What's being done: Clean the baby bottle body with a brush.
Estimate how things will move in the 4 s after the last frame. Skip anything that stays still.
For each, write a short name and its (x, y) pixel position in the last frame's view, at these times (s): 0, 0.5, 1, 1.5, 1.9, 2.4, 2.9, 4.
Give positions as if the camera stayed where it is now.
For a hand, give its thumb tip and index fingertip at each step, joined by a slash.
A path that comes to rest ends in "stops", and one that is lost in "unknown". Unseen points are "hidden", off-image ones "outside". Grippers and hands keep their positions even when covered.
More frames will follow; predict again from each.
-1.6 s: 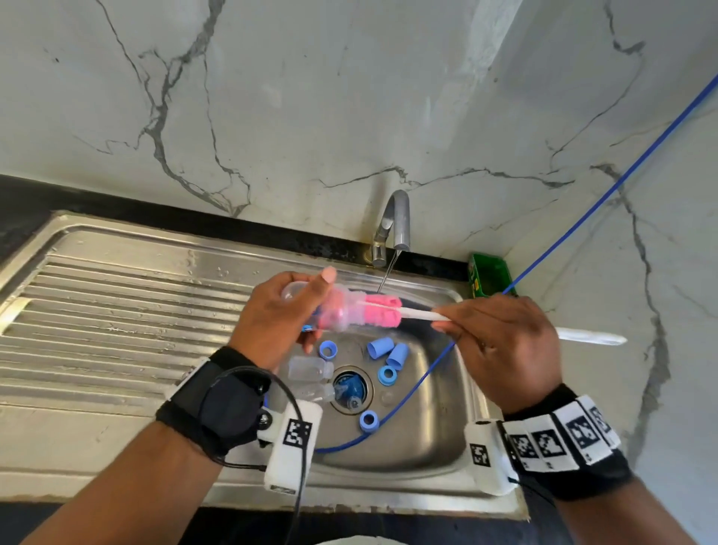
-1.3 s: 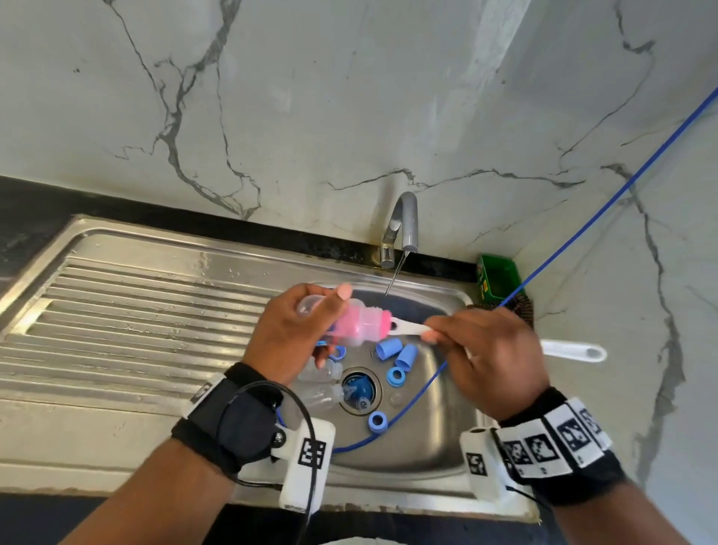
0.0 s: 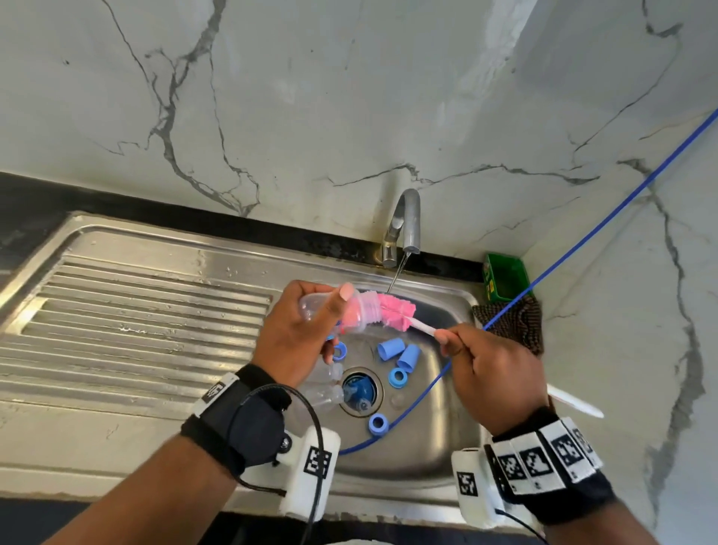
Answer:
pink sponge brush with white handle: (440, 335) (418, 347) (428, 343) (431, 354) (467, 349) (478, 319) (485, 323) (463, 338)
clear baby bottle body: (340, 310) (352, 331) (363, 328) (366, 340) (366, 337) (366, 326) (362, 309) (385, 311)
left hand: (347, 286)/(331, 298) (369, 319)/(346, 314) (370, 332)/(364, 318) (375, 357)/(368, 325) (379, 343)/(375, 315) (377, 303)/(368, 319) (375, 305)/(367, 309) (394, 322)/(382, 299)
right hand: (446, 334)/(451, 350) (416, 338)/(426, 359) (428, 336)/(442, 356) (431, 348)/(445, 367) (461, 348)/(466, 346) (473, 317)/(475, 318) (490, 323)/(494, 337) (466, 341)/(469, 357)

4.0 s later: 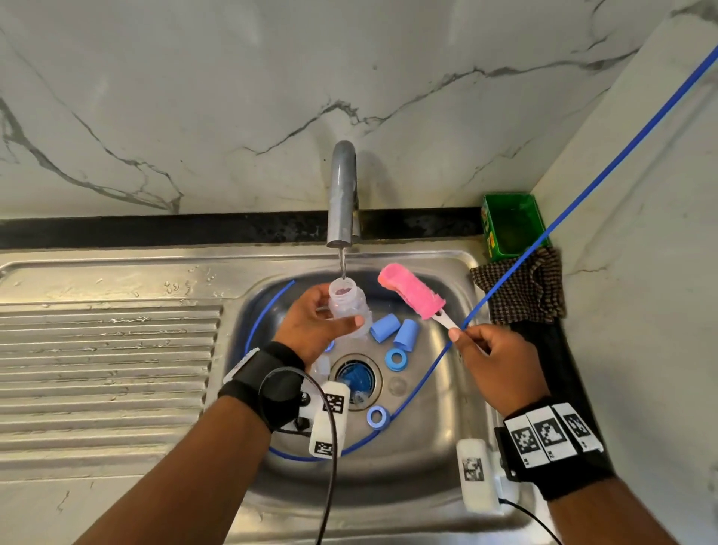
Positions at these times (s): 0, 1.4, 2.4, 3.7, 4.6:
pink sponge brush with white handle: (451, 326) (454, 328) (451, 326) (457, 333) (459, 339)
clear baby bottle body: (348, 307) (339, 268) (344, 279) (318, 315) (354, 338)
left hand: (359, 321)/(344, 291) (354, 287)/(337, 245) (362, 299)/(341, 256) (321, 312)/(306, 273) (351, 329)/(344, 291)
right hand: (454, 330)/(460, 349) (459, 333)/(465, 350) (455, 331)/(461, 350) (461, 338)/(465, 357) (463, 342)/(470, 362)

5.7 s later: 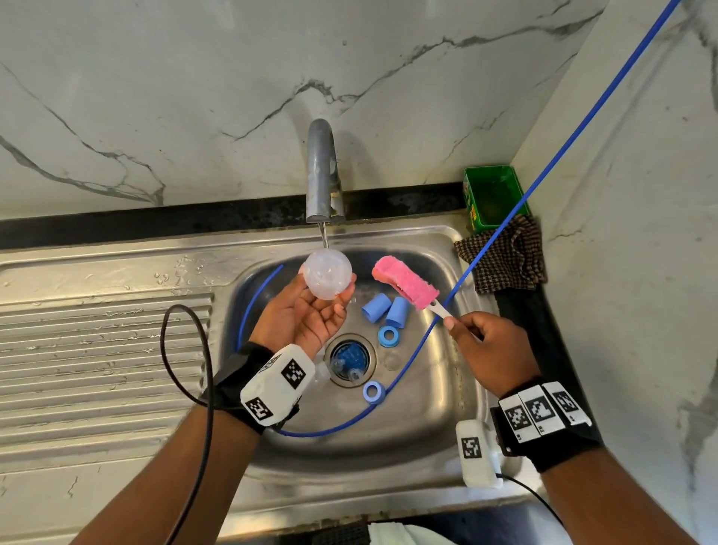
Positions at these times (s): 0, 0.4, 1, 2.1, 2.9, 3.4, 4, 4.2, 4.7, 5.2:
pink sponge brush with white handle: (444, 315) (442, 313) (446, 312) (456, 339) (454, 387) (463, 392) (471, 356) (470, 341) (420, 361) (243, 388)
clear baby bottle body: (328, 274) (332, 268) (333, 261) (307, 331) (281, 359) (292, 383) (335, 315) (342, 305) (288, 405) outside
left hand: (310, 269)/(334, 271) (346, 276)/(316, 228) (346, 273)/(317, 227) (319, 323)/(317, 267) (297, 346)/(290, 290) (304, 366)/(299, 320) (311, 305)/(343, 313) (308, 288)/(343, 301) (309, 394)/(287, 390) outside
right hand: (448, 318)/(453, 335) (447, 317)/(452, 334) (450, 317)/(457, 335) (460, 346)/(470, 369) (460, 395)/(471, 419) (468, 399)/(477, 426) (477, 362)/(490, 389) (476, 347)/(489, 371) (425, 366)/(440, 387) (252, 392)/(266, 415)

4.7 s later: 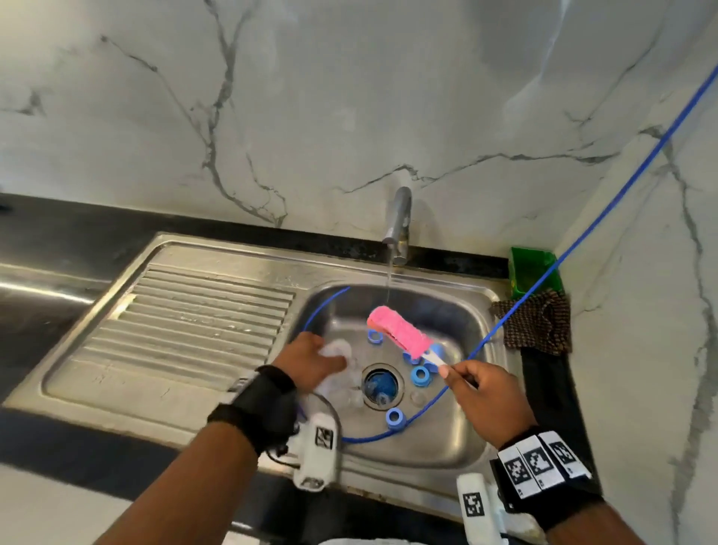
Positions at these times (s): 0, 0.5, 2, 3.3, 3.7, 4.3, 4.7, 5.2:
pink sponge brush with white handle: (439, 363) (306, 345) (425, 353) (464, 339) (461, 336) (395, 317) (356, 333) (374, 331)
clear baby bottle body: (335, 361) (125, 345) (74, 380) stops
clear baby bottle body: (346, 374) (346, 374) hidden (387, 297) (373, 304) (365, 327) (353, 327) (351, 324)
left hand: (351, 360)/(334, 360) (142, 358)/(126, 330) (350, 342)/(352, 325) (384, 278)/(398, 290) (374, 288)/(379, 295) (347, 302)/(376, 318) (333, 301)/(354, 316) (335, 294)/(362, 310)
right hand: (441, 367)/(451, 388) (311, 350)/(316, 369) (428, 359)/(434, 376) (467, 346)/(470, 361) (461, 345)/(464, 347) (396, 325)/(379, 281) (362, 343)/(341, 294) (380, 341)/(361, 289)

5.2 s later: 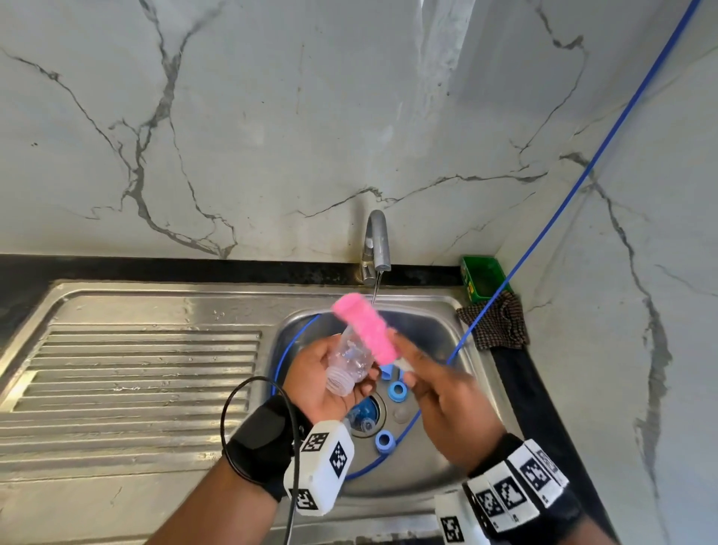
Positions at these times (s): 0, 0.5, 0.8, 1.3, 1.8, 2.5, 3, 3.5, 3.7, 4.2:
pink sponge brush with white handle: (406, 367) (437, 357) (427, 362) (409, 371) (392, 369) (466, 375) (451, 373) (413, 387) (422, 378) (449, 358)
clear baby bottle body: (351, 358) (370, 354) (361, 357) (336, 358) (333, 359) (407, 354) (397, 353) (362, 360) (359, 367) (387, 366)
left hand: (346, 333)/(371, 344) (362, 330)/(389, 341) (347, 329)/(380, 337) (323, 336)/(358, 341) (319, 338)/(350, 341) (390, 339)/(418, 336) (388, 335)/(402, 334) (347, 338)/(380, 345) (345, 335)/(377, 347) (379, 337)/(404, 344)
right hand: (407, 376)/(390, 326) (438, 371)/(427, 321) (431, 376)/(410, 330) (403, 375)/(404, 318) (406, 384)/(379, 338) (470, 380)/(445, 350) (458, 381)/(432, 346) (414, 397)/(394, 358) (432, 386)/(406, 350) (460, 371)/(435, 332)

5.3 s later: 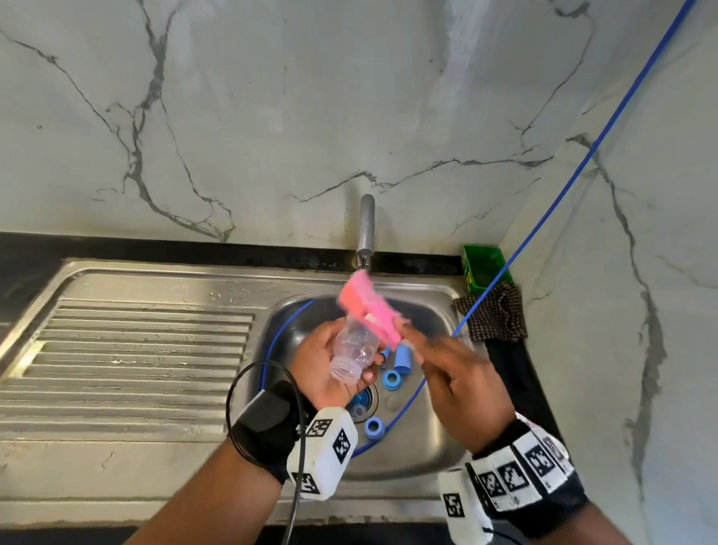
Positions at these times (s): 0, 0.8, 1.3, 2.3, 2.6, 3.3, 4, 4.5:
pink sponge brush with white handle: (412, 347) (415, 346) (429, 345) (390, 366) (386, 352) (438, 358) (444, 348) (410, 350)
clear baby bottle body: (356, 347) (355, 349) (368, 348) (341, 343) (328, 351) (380, 357) (385, 354) (355, 357)
left hand: (357, 312)/(382, 314) (347, 320)/(374, 330) (363, 329)/(393, 339) (327, 317)/(357, 323) (325, 312)/(356, 333) (396, 382)/(391, 343) (404, 374)/(404, 347) (372, 386)/(373, 352)
right hand: (422, 362)/(395, 323) (426, 358)/(403, 318) (439, 358)/(419, 317) (399, 370)/(374, 335) (398, 363)/(375, 328) (425, 361)/(413, 323) (410, 344)/(401, 325) (374, 343)/(374, 323)

